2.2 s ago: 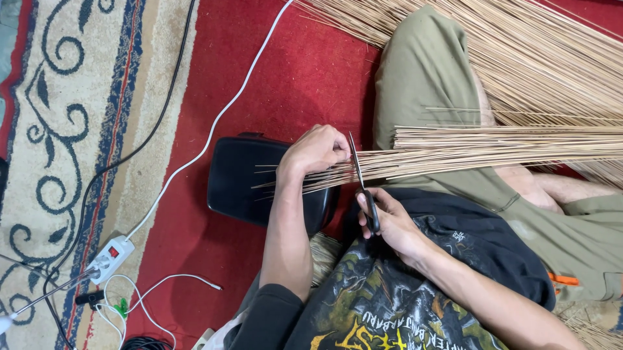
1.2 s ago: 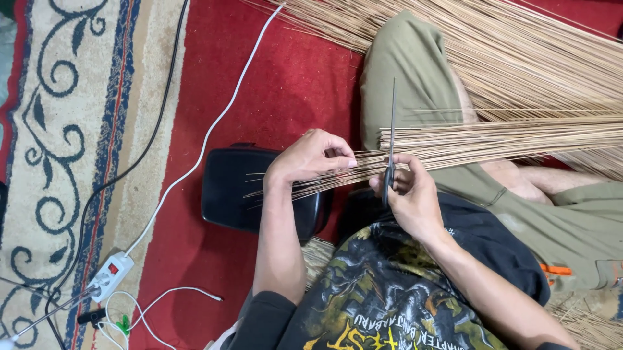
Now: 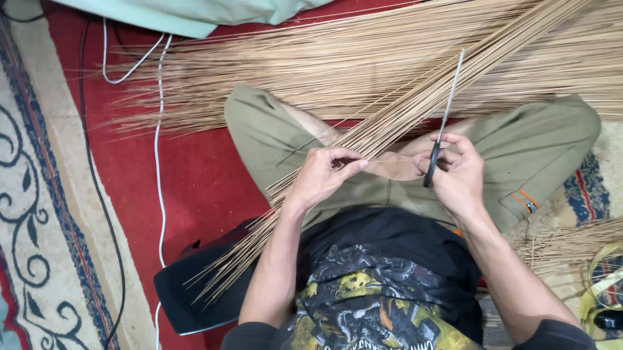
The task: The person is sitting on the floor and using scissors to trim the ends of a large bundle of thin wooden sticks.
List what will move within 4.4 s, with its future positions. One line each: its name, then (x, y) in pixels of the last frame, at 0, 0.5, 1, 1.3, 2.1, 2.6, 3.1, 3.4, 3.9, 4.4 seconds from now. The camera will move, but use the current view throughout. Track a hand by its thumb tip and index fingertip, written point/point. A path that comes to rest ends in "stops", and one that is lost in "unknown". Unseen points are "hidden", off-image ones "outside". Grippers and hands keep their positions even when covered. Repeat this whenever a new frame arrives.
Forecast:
black-handled scissors: (438, 141) (522, 120) (456, 105) (465, 109) (293, 198) (256, 237) (251, 263) (253, 260) (247, 253) (249, 248)
bundle of thin wooden sticks: (414, 107) (447, 84) (450, 80) (438, 83) (327, 140) (315, 147) stops
short thin stick offcut: (391, 160) (475, 137) hidden hidden hidden hidden hidden hidden hidden hidden
left hand: (362, 166)/(363, 161) (388, 139)/(388, 150) (379, 131)/(387, 144) (371, 143)/(377, 143) (220, 219)/(220, 209) (228, 231)/(231, 228) (226, 226)/(232, 219) (226, 224)/(232, 219) (225, 226)/(233, 224) (227, 226)/(234, 224)
right hand: (416, 163)/(434, 137) (495, 140)/(521, 119) (446, 131)/(458, 109) (448, 127)/(466, 109) (287, 217)/(289, 195) (250, 256)/(257, 242) (249, 273)/(257, 277) (250, 270)/(259, 274) (239, 264)/(253, 263) (242, 259)/(254, 259)

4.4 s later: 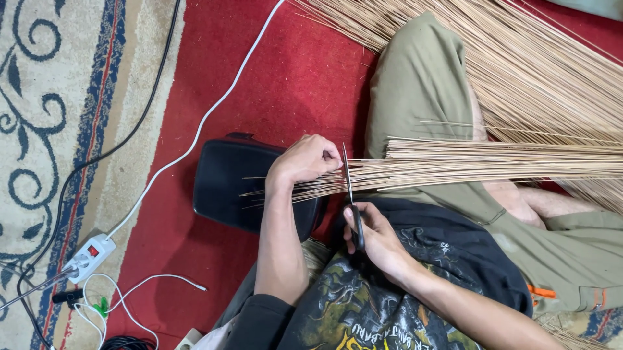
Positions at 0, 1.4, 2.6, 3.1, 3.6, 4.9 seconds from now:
black-handled scissors: (351, 202) (354, 202) (353, 200) (389, 171) (401, 179) (454, 170)
left hand: (334, 165)/(336, 167) (335, 166)/(338, 167) (330, 164)/(332, 161) (355, 191)/(354, 187) (373, 201)/(371, 200) (381, 190)/(384, 189)
right hand: (346, 211)/(342, 214) (347, 210)/(344, 210) (341, 218)/(346, 202) (369, 196)/(387, 169) (378, 200)/(396, 176) (420, 189)/(443, 165)

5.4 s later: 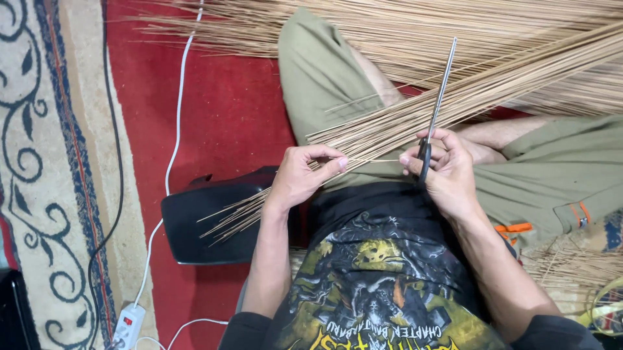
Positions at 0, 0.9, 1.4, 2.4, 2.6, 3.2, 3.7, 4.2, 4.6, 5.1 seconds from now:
black-handled scissors: (428, 138) (607, 143) (541, 113) (475, 123) (427, 127) (340, 169) (328, 188) (320, 204) (322, 218) (320, 217)
bundle of thin wooden sticks: (433, 109) (474, 107) (478, 112) (450, 116) (450, 116) (450, 116) (463, 107) (466, 106) stops
short thin stick offcut: (375, 160) (533, 145) hidden hidden hidden hidden hidden hidden hidden hidden
left hand: (344, 165)/(346, 161) (449, 144)/(453, 132) (452, 145)/(451, 137) (386, 135)/(386, 131) (342, 142)/(341, 135) (274, 178)/(274, 173) (291, 178)/(297, 177) (284, 176)/(290, 172) (282, 172)/(288, 170) (283, 171)/(288, 170)
right hand: (401, 162)/(420, 133) (571, 161)/(604, 144) (517, 131)/(542, 115) (451, 137)/(470, 119) (409, 145)/(425, 126) (334, 184)/(336, 169) (325, 204)/(325, 195) (321, 222)/(320, 216) (321, 233)/(323, 230) (319, 231)/(323, 232)

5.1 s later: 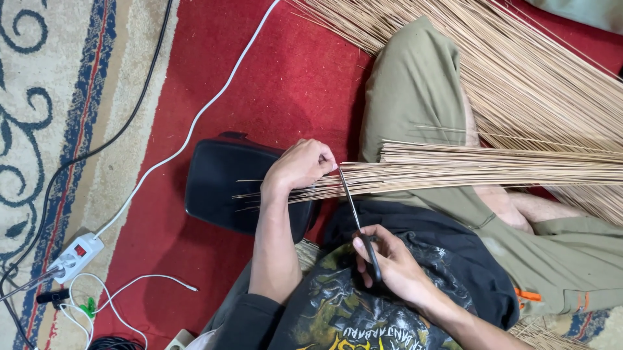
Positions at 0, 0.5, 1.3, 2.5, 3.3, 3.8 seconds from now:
black-handled scissors: (358, 228) (349, 209) (348, 209) (349, 212) (349, 203) (351, 203)
right hand: (357, 242)/(353, 242) (343, 218)/(339, 220) (341, 222)/(338, 226) (339, 224)/(339, 224) (336, 209)/(339, 216) (336, 214)/(343, 218)

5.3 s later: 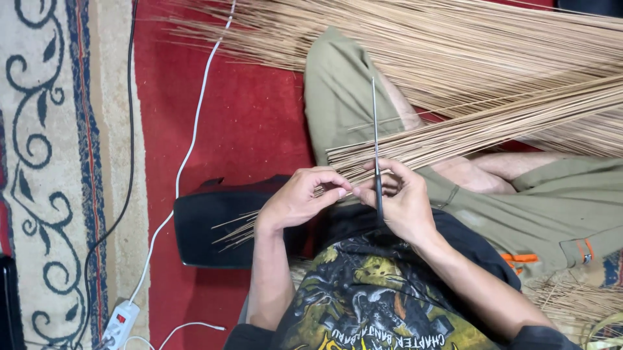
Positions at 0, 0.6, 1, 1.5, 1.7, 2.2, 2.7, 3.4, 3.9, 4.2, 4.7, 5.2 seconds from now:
black-handled scissors: (377, 165) (546, 169) (613, 177) (613, 156) outside outside (577, 132) (563, 131) (568, 138) (567, 152) (554, 148) (512, 126)
bundle of thin wooden sticks: (453, 136) (557, 128) (579, 123) (550, 132) (569, 128) (576, 123) (534, 129) (520, 128) (530, 126) (528, 132) (486, 137) (446, 120)
short thin stick offcut: (351, 192) (484, 177) (541, 174) hidden hidden hidden hidden hidden hidden hidden hidden hidden
left hand: (342, 194)/(347, 192) (461, 172)/(464, 171) (519, 165)/(503, 114) (466, 170)/(473, 134) (472, 165)/(473, 144) (487, 141)/(490, 132) (474, 136)/(484, 132) (506, 139)/(499, 134) (509, 137)/(502, 137) (511, 141)/(511, 137) (501, 142)/(499, 147) (453, 124)/(465, 91)
right hand: (356, 195)/(366, 167) (507, 187)/(528, 163) (574, 193)/(599, 175) (576, 156)/(595, 153) (604, 132)/(612, 143) outside (531, 137)/(565, 131) (518, 133)/(563, 127) (520, 139)/(562, 134) (524, 144)/(563, 140) (515, 137)/(550, 137) (480, 124)/(515, 116)

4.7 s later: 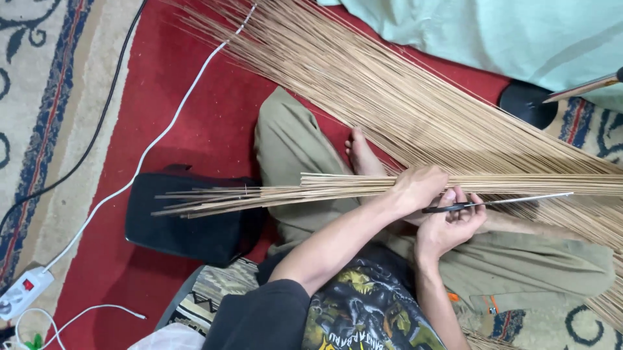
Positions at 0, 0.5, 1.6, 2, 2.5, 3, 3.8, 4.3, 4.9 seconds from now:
black-handled scissors: (477, 204) (450, 179) (305, 191) (291, 205) (286, 196) (285, 187) (287, 188) (287, 191) (367, 170)
bundle of thin wooden sticks: (428, 184) (399, 161) (371, 152) (369, 150) (368, 150) (368, 148) (367, 146) (366, 147) (410, 149)
left hand: (438, 190)/(435, 194) (402, 166)/(417, 141) (265, 165)/(267, 162) (266, 159)/(268, 157) (268, 160)/(270, 161) (269, 159)/(270, 162) (268, 158)/(269, 162) (265, 157)/(268, 159) (336, 176)/(342, 173)
right hand: (451, 189)/(475, 195) (426, 171)/(453, 171) (298, 205)/(292, 198) (289, 218)/(281, 221) (281, 201)/(278, 209) (278, 189)/(276, 199) (280, 195)/(278, 200) (280, 199)/(281, 200) (342, 182)/(359, 167)

